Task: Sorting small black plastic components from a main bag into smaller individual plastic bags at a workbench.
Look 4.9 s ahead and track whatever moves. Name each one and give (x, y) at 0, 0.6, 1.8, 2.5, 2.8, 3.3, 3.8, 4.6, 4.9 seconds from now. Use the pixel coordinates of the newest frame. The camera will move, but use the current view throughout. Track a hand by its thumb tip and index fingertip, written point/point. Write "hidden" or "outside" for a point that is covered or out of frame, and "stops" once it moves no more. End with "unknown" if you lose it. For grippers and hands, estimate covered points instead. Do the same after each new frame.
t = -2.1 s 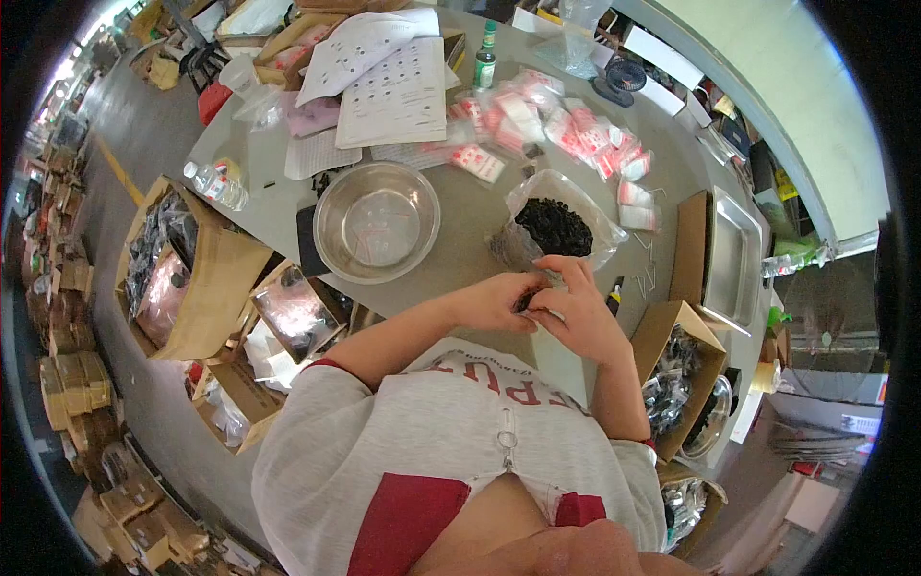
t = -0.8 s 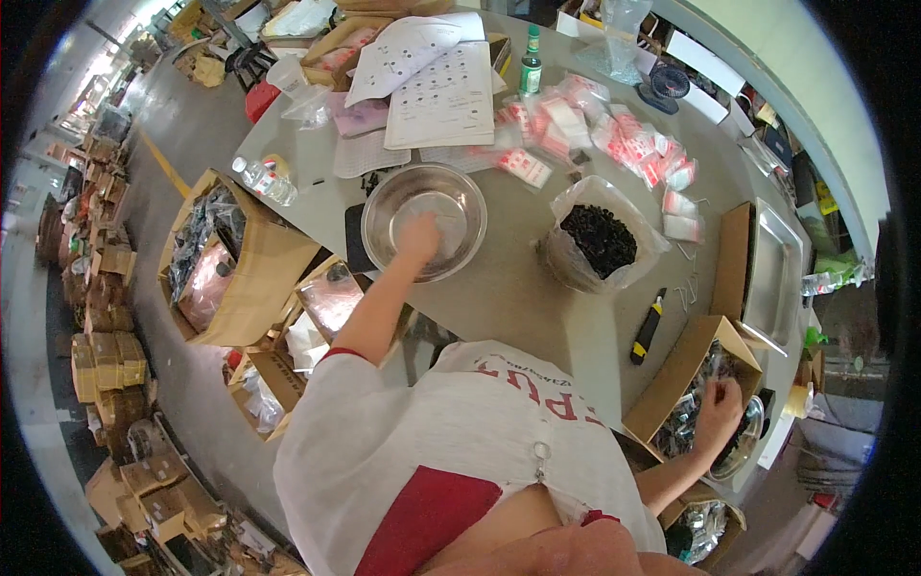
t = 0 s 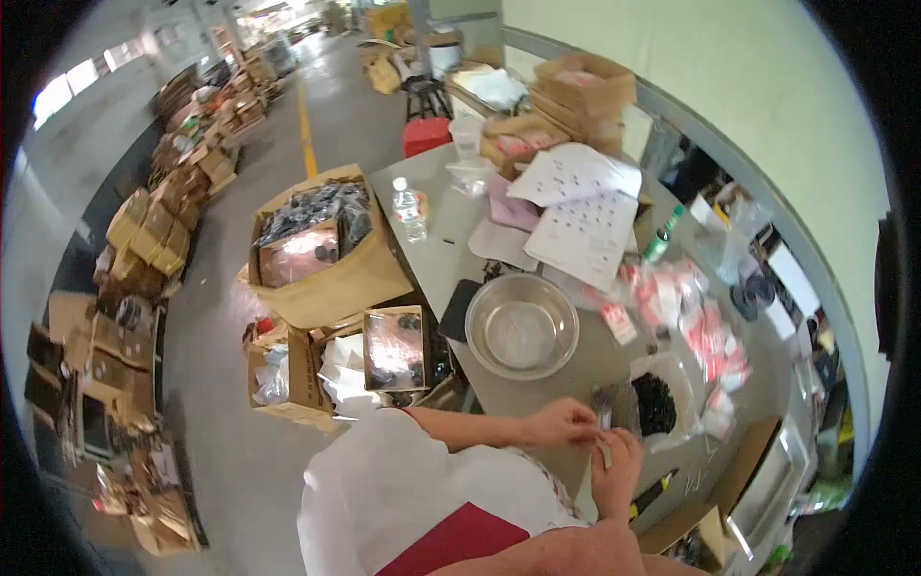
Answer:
small clear zip bag: (603, 425) (611, 442) (587, 446) (590, 434) (614, 429) (626, 429) (604, 418) (618, 426) (613, 433)
left hand: (593, 432)/(591, 436) (606, 445)/(600, 442) (596, 448)/(601, 419) (592, 454)/(595, 436) (616, 450)/(620, 431) (625, 453)/(638, 436) (616, 403)/(629, 407) (625, 446)/(631, 431) (616, 457)/(623, 442)
right hand: (597, 450)/(605, 437) (611, 449)/(612, 446) (588, 470)/(580, 455) (655, 411)/(658, 402) (668, 418)/(670, 410) (636, 440)/(641, 421) (642, 410)/(652, 386) (633, 422)/(632, 414) (651, 407)/(656, 388)

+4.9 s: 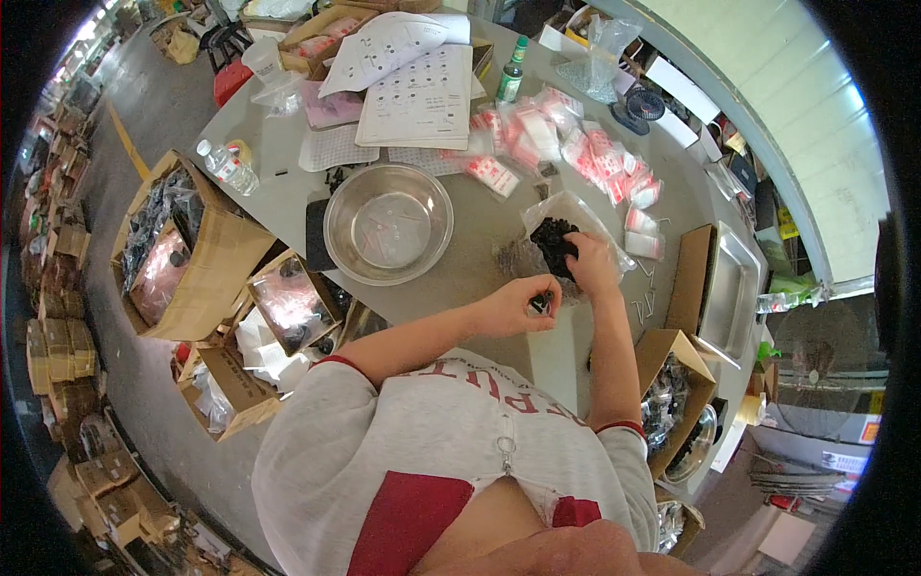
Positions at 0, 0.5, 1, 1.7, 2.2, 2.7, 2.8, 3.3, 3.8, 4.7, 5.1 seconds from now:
small clear zip bag: (540, 302) (529, 291) (543, 297) (529, 308) (526, 310) (524, 308) (527, 313) (544, 322) (542, 331) hidden hidden
small clear zip bag: hidden hidden hidden hidden hidden hidden hidden hidden hidden (378, 238) (459, 259)
left hand: (553, 327)/(554, 308) (541, 314)/(541, 295) (558, 321)/(561, 298) (545, 336)/(545, 312) (542, 339)/(544, 317) (537, 335)/(541, 315) (541, 337)/(549, 315) (541, 320)/(548, 311) (540, 319)/(537, 314) (375, 228)/(372, 219) (451, 271)/(448, 263)
right hand: (571, 257)/(569, 235) (586, 258)/(587, 250) (559, 306)/(554, 291) (578, 261)/(574, 249) (576, 259)/(571, 256) (551, 302)/(554, 283) (541, 325)/(541, 304) (555, 328)/(564, 321) (561, 339)/(567, 333) (598, 359)/(606, 349) (529, 337)/(533, 321)

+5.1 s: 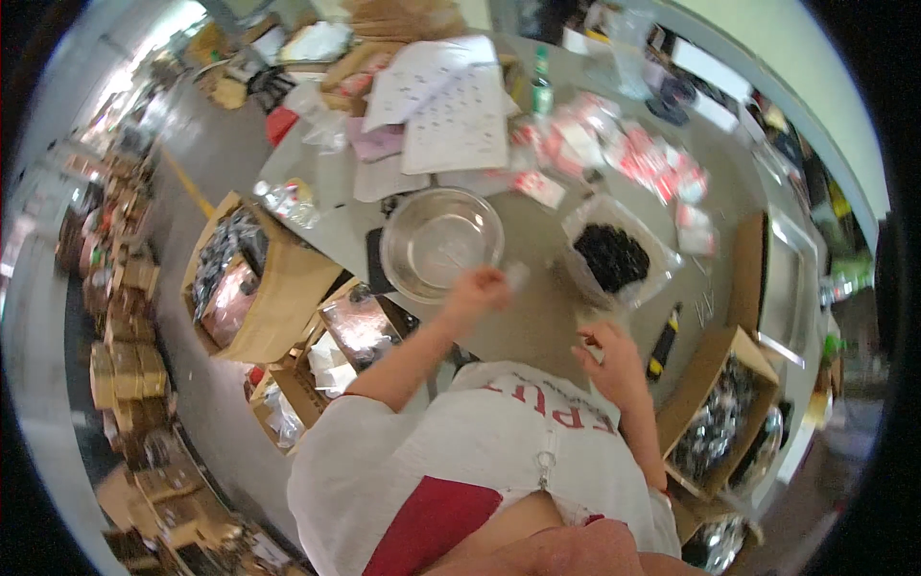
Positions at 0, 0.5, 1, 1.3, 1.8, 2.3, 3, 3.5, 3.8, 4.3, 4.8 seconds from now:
small clear zip bag: (514, 276) (578, 328) (586, 331) (593, 324) (557, 337) (566, 322) (572, 314) (598, 304) (592, 318) (577, 324) (588, 311)
left hand: (507, 289)/(504, 281) (575, 335)/(577, 341) (581, 334)/(574, 333) (581, 333)/(574, 326) (557, 294)/(563, 314) (577, 339)/(574, 319) (584, 337)/(577, 317) (612, 326)/(614, 311) (603, 345)/(601, 325) (594, 346)/(594, 322) (604, 332)/(600, 316)
right hand: (581, 349)/(585, 333) (583, 333)/(582, 326) (591, 335)/(591, 328) (591, 339)/(588, 328) (579, 372)/(567, 354) (616, 291)/(611, 273) (622, 285)/(621, 272) (619, 314)/(621, 298) (615, 306)/(611, 288) (612, 277)/(613, 268) (604, 311)/(603, 303)

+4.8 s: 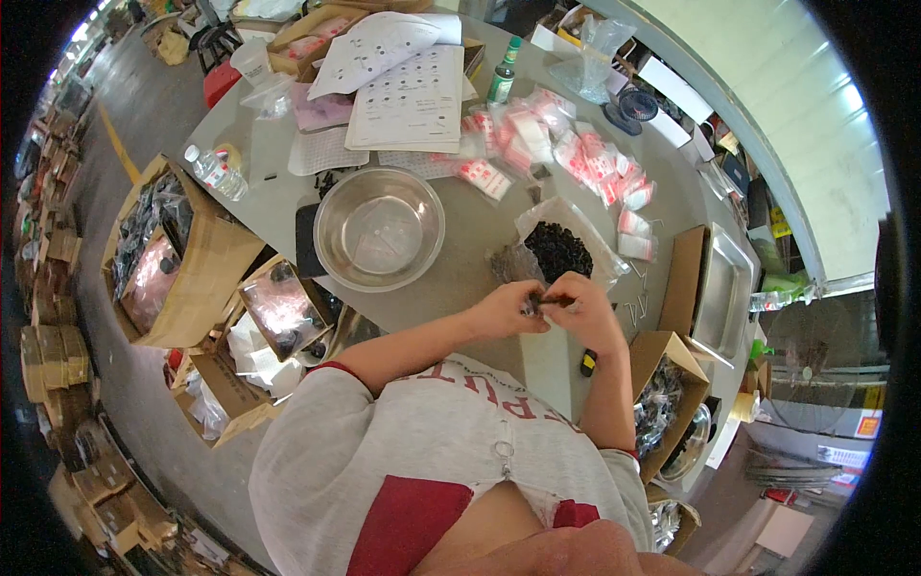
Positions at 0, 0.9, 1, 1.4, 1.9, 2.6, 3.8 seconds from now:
small clear zip bag: (530, 305) (509, 309) (506, 301) (519, 309) (507, 311) (526, 312) (548, 336)
left hand: (546, 327)/(541, 310) (532, 329)/(528, 302) (527, 323)/(525, 293) (539, 328)/(540, 305) (528, 333)/(524, 310) (541, 337)/(542, 313) (541, 331)/(546, 319)
right hand: (548, 307)/(548, 299) (551, 255)/(553, 239) (558, 252)/(562, 238) (539, 309)/(535, 292) (547, 247)/(548, 236) (547, 323)/(545, 309) (567, 338)/(572, 331)

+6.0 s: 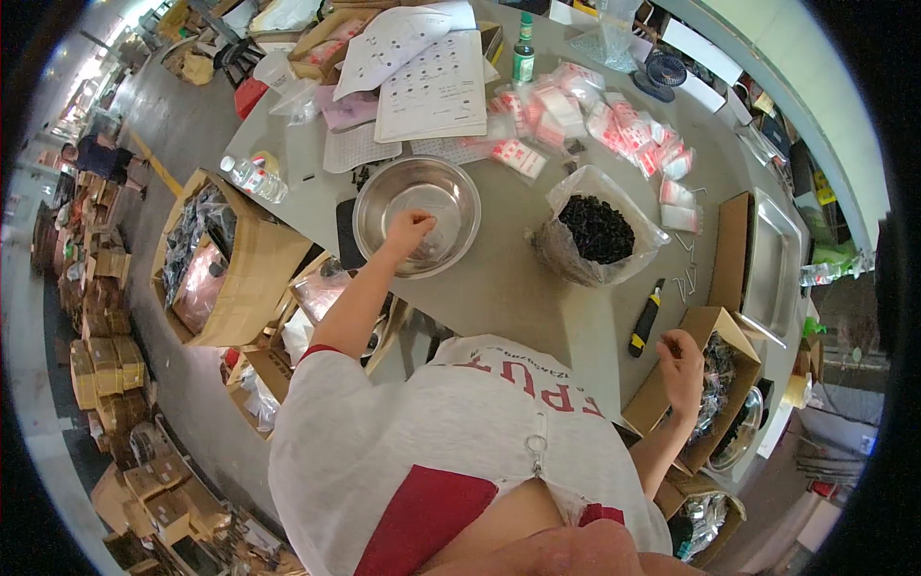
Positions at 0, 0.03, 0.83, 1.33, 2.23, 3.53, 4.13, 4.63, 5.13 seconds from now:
small clear zip bag: (429, 238) (429, 237) (574, 309) (582, 313) (576, 315) (561, 291) (545, 296) (572, 269) (585, 275)
left hand: (435, 220)/(432, 223) (435, 220)/(432, 222) (569, 313)/(567, 318) (573, 310)/(580, 309) (572, 311)/(574, 307) (571, 292)/(556, 270) (558, 317)/(552, 295) (585, 293)/(578, 271) (598, 300)/(598, 277)
right hand: (663, 349)/(668, 340) (660, 347)/(666, 337) (589, 309)/(589, 300) (589, 314)/(593, 300) (581, 318)/(585, 305) (592, 317)/(571, 302) (575, 246)/(570, 215) (627, 235)/(623, 223) (601, 287)/(594, 276)

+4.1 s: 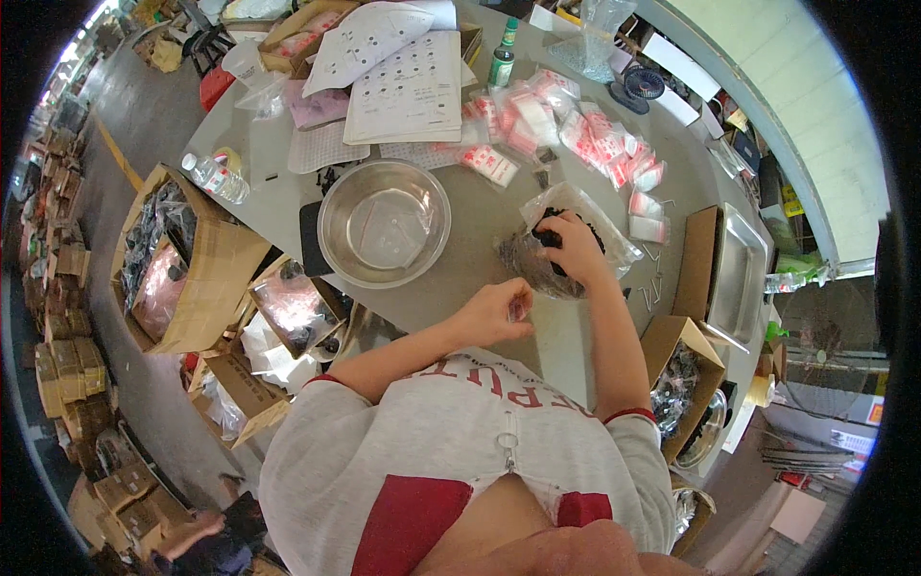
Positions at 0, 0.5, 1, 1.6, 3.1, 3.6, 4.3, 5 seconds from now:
small clear zip bag: (517, 308) (543, 282) (557, 288) (543, 302) (542, 282) (546, 282) (549, 293) (536, 294)
left hand: (530, 329)/(523, 307) (556, 306)/(549, 283) (570, 313)/(570, 290) (557, 330)/(555, 308) (559, 306)/(552, 289) (563, 307)/(555, 289) (564, 317)/(565, 295) (548, 312)/(557, 301)
right hand: (545, 257)/(541, 225) (599, 249)/(596, 237) (576, 303)/(569, 292) (551, 261)/(551, 219) (595, 254)/(598, 240) (598, 247)/(603, 240) (562, 300)/(557, 284) (586, 263)/(584, 256)

